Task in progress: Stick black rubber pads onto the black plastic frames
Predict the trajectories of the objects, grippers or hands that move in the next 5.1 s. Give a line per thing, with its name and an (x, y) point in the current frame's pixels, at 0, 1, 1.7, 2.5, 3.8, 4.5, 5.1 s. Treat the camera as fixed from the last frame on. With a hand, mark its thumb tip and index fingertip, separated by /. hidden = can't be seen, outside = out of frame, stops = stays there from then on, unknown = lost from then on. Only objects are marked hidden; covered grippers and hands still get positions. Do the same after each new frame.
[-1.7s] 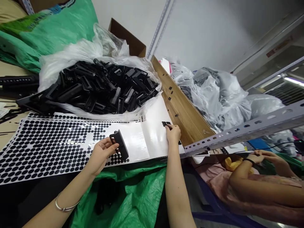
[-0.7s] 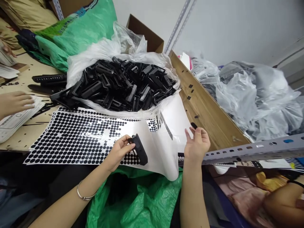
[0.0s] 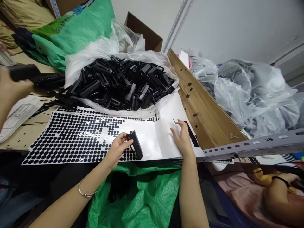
black plastic frame: (135, 144) (126, 155) (125, 156) (124, 156) (121, 156) (123, 157) (126, 156)
oblong black rubber pad: (175, 121) (139, 143) (138, 144) (136, 144) hidden hidden hidden
left hand: (134, 138)/(131, 139) (136, 145)/(137, 142) (136, 146)/(136, 144) (135, 146)/(135, 144) (131, 143)/(133, 143) (132, 148)/(131, 148) (133, 143)/(135, 140)
right hand: (171, 127)/(174, 124) (142, 145)/(140, 150) (141, 145)/(139, 150) (138, 146)/(137, 148) (131, 154)/(135, 127) (132, 147)/(130, 146) (138, 145)/(132, 141)

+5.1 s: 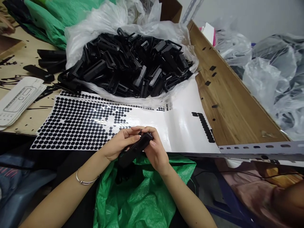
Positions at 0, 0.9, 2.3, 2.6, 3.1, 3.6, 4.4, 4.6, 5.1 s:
black plastic frame: (135, 149) (135, 151) (137, 151) (138, 150) (138, 147) (140, 187) (125, 185) hidden hidden
black plastic frame: hidden hidden hidden hidden hidden hidden (161, 107) (159, 122) (133, 126)
left hand: (143, 136)/(145, 132) (144, 137)/(143, 139) (146, 139)/(148, 135) (146, 139)/(149, 131) (147, 138)/(148, 132) (142, 204)/(146, 190) (135, 174)/(138, 170) (140, 178)/(146, 167) (137, 124)/(136, 119)
right hand: (150, 139)/(142, 133) (149, 138)/(143, 136) (150, 142)/(138, 133) (149, 141)/(137, 135) (149, 138)/(140, 132) (146, 99)/(141, 95) (158, 114)/(160, 112) (161, 135)/(162, 133) (144, 141)/(142, 139)

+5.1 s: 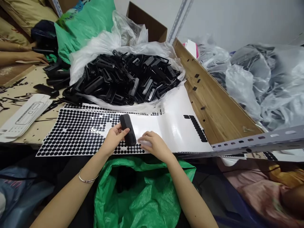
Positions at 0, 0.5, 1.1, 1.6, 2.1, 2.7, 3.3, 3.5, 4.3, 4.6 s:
black plastic frame: (128, 130) (131, 128) (134, 133) (134, 133) (138, 137) (137, 136) (134, 142) (133, 142) (127, 130) (128, 131)
white backing sheet with oblong black pads: (182, 130) (182, 130) (182, 130) (182, 130) (182, 130) (182, 130) (176, 132) (170, 126) stops
oblong black rubber pad: (186, 117) (186, 117) (186, 117) (186, 117) (186, 117) (188, 117) (194, 120) (178, 128) (144, 131) (144, 132)
left hand: (131, 127)/(131, 124) (131, 129)/(131, 127) (139, 136)/(137, 134) (138, 136)/(137, 135) (140, 141)/(139, 140) (139, 136)/(139, 132) (133, 133)/(135, 134) (135, 132)/(137, 137) (134, 136)/(128, 129) (134, 137)/(128, 130)
right hand: (140, 144)/(137, 142) (144, 135)/(145, 137) (140, 132)/(140, 135) (139, 134)/(139, 136) (139, 139)/(143, 128) (188, 118)/(188, 116) (201, 115)/(198, 117) (184, 123)/(182, 127) (146, 133)/(145, 137) (145, 133)/(144, 137)

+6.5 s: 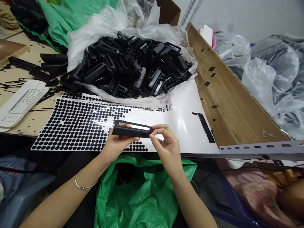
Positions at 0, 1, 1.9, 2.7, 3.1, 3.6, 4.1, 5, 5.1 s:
black plastic frame: hidden hidden hidden (136, 131) (139, 128) (142, 131) (142, 132) (146, 140) (144, 139)
right hand: (151, 134)/(151, 137) (149, 133)/(158, 132) (155, 93)/(155, 88) (146, 130)/(141, 132) (143, 140)/(142, 143) (149, 136)/(148, 139) (149, 133)/(148, 136) (164, 127)/(160, 126) (184, 116)/(179, 116)

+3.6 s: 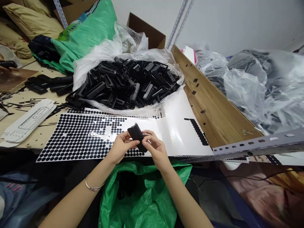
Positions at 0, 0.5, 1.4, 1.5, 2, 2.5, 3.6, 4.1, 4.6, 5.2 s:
black plastic frame: (138, 137) (138, 138) (142, 144) (140, 144) (136, 141) (134, 135) (130, 134) stops
oblong black rubber pad: (187, 119) (187, 119) (187, 119) (187, 119) (190, 120) (194, 119) (145, 138) (145, 139) hidden hidden
left hand: (141, 141)/(139, 135) (142, 141)/(138, 136) (143, 151)/(140, 143) (142, 150)/(138, 144) (138, 146)/(135, 140) (134, 137)/(134, 131) (136, 140)/(132, 136) (136, 142)/(131, 137) (136, 142)/(130, 136) (136, 143)/(129, 135)
right hand: (144, 141)/(143, 144) (144, 138)/(143, 141) (156, 132)/(153, 132) (174, 122)/(170, 122) (185, 120)/(187, 120) (193, 117)/(195, 120) (145, 138)/(148, 142) stops

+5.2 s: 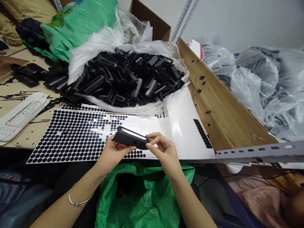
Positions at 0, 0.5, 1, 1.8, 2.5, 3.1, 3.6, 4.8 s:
black plastic frame: (131, 138) (130, 137) (136, 142) (127, 186) hidden hidden hidden hidden
black plastic frame: hidden hidden hidden hidden (130, 113) (130, 136) (139, 131) (146, 139)
left hand: (138, 146)/(130, 137) (137, 147)/(130, 138) (141, 152)/(137, 143) (123, 192)/(128, 186) (129, 143)/(130, 128) (134, 143)/(132, 124) (142, 135)/(140, 130) (152, 147)/(146, 141)
right hand: (147, 143)/(150, 147) (146, 144)/(155, 141) (137, 150)/(133, 142) (134, 109)/(133, 103) (141, 121)/(136, 113) (133, 136)/(130, 134) (143, 151)/(141, 154) (153, 141)/(152, 143)

